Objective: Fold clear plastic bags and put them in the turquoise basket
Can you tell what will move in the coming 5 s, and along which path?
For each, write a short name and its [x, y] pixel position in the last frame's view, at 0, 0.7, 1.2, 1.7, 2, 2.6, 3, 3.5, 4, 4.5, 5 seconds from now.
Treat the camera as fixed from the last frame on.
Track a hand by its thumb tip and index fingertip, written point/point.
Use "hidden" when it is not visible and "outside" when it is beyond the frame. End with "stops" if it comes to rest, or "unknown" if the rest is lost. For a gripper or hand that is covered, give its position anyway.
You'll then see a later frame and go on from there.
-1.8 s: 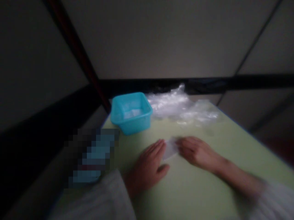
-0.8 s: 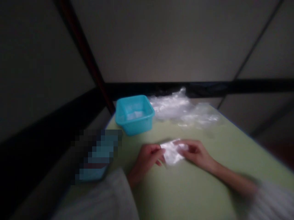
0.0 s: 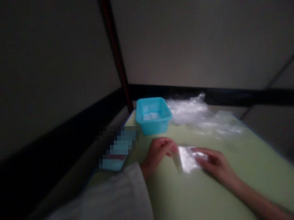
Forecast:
small folded clear plastic bag: [190, 159] [191, 160] [194, 157] [241, 117] [200, 134] [188, 154] [186, 154] [187, 147] [186, 147] [186, 147] [184, 147]
turquoise plastic basket: [153, 116] [152, 116] [152, 110] [183, 128] [201, 149] [202, 152] [203, 153] [203, 153] [202, 152] [199, 150] [196, 143]
left hand: [175, 143]/[176, 148] [162, 129]/[161, 124] [166, 135]/[162, 127] [190, 176]/[191, 161] [201, 203]/[202, 183] [202, 207]/[202, 180] [201, 210]/[201, 187] [202, 214]/[200, 182] [202, 216]/[200, 182] [198, 209]/[195, 173] [191, 208]/[191, 181]
right hand: [195, 160]/[191, 153] [196, 160]/[192, 152] [198, 156]/[195, 150] [248, 114]/[246, 108] [205, 133]/[195, 124] [190, 152]/[180, 140] [195, 147]/[187, 144] [196, 166]/[191, 172] [195, 173]/[193, 177] [199, 168]/[193, 176] [209, 139]/[199, 139]

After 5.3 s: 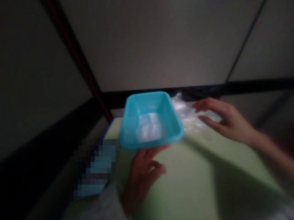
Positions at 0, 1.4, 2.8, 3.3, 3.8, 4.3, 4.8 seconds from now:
small folded clear plastic bag: [150, 128] [134, 124] stops
turquoise plastic basket: [151, 122] [133, 124] stops
large clear plastic bag: hidden hidden [187, 185] [190, 185] [193, 184] [185, 165] [183, 170]
left hand: [165, 164]/[158, 147] [155, 146]/[155, 141] [164, 157]/[165, 156] [172, 174]/[172, 167] [166, 165]/[169, 171] [159, 159]/[162, 162] [162, 152]/[154, 139]

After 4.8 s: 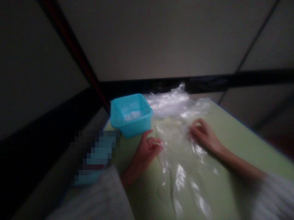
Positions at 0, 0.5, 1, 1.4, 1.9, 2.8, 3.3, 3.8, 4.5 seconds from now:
large clear plastic bag: [182, 164] [186, 165] [190, 164] [183, 161] [181, 170] [177, 170] [184, 173] [182, 180] [181, 176]
left hand: [161, 145]/[154, 132] [163, 149]/[159, 135] [164, 157]/[161, 138] [156, 147]/[153, 135] [163, 158]/[167, 147] [157, 151]/[158, 155] [176, 188]/[184, 168] [166, 163]/[172, 151] [161, 162]/[159, 140]
right hand: [190, 128]/[193, 127] [191, 129]/[192, 122] [194, 128]/[193, 120] [194, 129]/[191, 121] [183, 149]/[174, 140] [179, 156]/[173, 138] [183, 146]/[175, 135] [177, 164]/[166, 147] [187, 153]/[179, 131]

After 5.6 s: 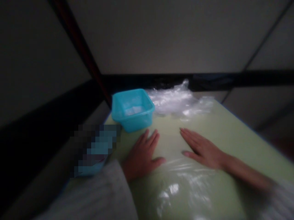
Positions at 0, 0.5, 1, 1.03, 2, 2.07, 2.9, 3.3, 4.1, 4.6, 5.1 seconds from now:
large clear plastic bag: [179, 172] [178, 167] [177, 168] [177, 168] [177, 167] [177, 167] [174, 162] [174, 162] [175, 157] [173, 155] [174, 160]
left hand: [164, 161]/[160, 136] [161, 156]/[156, 131] [160, 152]/[156, 133] [160, 153]/[156, 133] [160, 156]/[155, 133] [159, 156]/[155, 133] outside/[210, 218] outside outside/[219, 213] outside outside
right hand: [185, 155]/[180, 132] [187, 151]/[183, 129] [181, 143]/[177, 123] [177, 145]/[173, 124] [186, 150]/[181, 131] [188, 150]/[183, 130] [191, 148]/[184, 128] unknown

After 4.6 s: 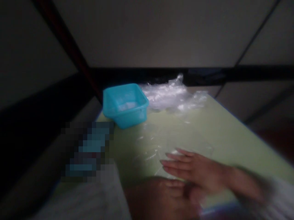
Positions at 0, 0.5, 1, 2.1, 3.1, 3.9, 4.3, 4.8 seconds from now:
large clear plastic bag: [168, 149] [168, 154] [168, 156] [173, 157] stops
left hand: outside/[201, 213] outside/[203, 213] outside [151, 150]/[159, 144] [150, 142]/[153, 127] [144, 129]/[148, 125] [146, 130]/[149, 126] [146, 131]/[150, 128]
right hand: [188, 205]/[165, 171] [197, 157]/[184, 138] [202, 141]/[193, 125] [202, 142]/[192, 137] [185, 149]/[177, 129] [183, 130]/[177, 125] [185, 130]/[180, 125] [184, 130]/[180, 126]

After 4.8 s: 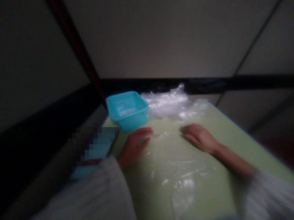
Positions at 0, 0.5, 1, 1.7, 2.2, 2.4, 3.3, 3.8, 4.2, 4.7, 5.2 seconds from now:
large clear plastic bag: [173, 165] [173, 165] [173, 166] [170, 164] [171, 164] [171, 164] [172, 164] [167, 163] [167, 159] [173, 155] [172, 150]
left hand: [149, 137]/[153, 135] [156, 150]/[162, 138] [160, 158]/[164, 139] [157, 161]/[159, 139] [162, 171]/[165, 144] [163, 173]/[165, 144] [159, 166]/[161, 144] [158, 161]/[163, 142] [159, 156]/[165, 150] [160, 156]/[164, 138] [174, 195]/[180, 170]
right hand: [186, 137]/[182, 133] [180, 149]/[172, 137] [179, 155]/[170, 136] [182, 151]/[173, 137] [183, 157]/[174, 136] [182, 157]/[173, 135] [169, 154]/[161, 137] [186, 199]/[187, 191] [183, 185]/[187, 191] [180, 149]/[178, 152] [181, 158]/[184, 166]

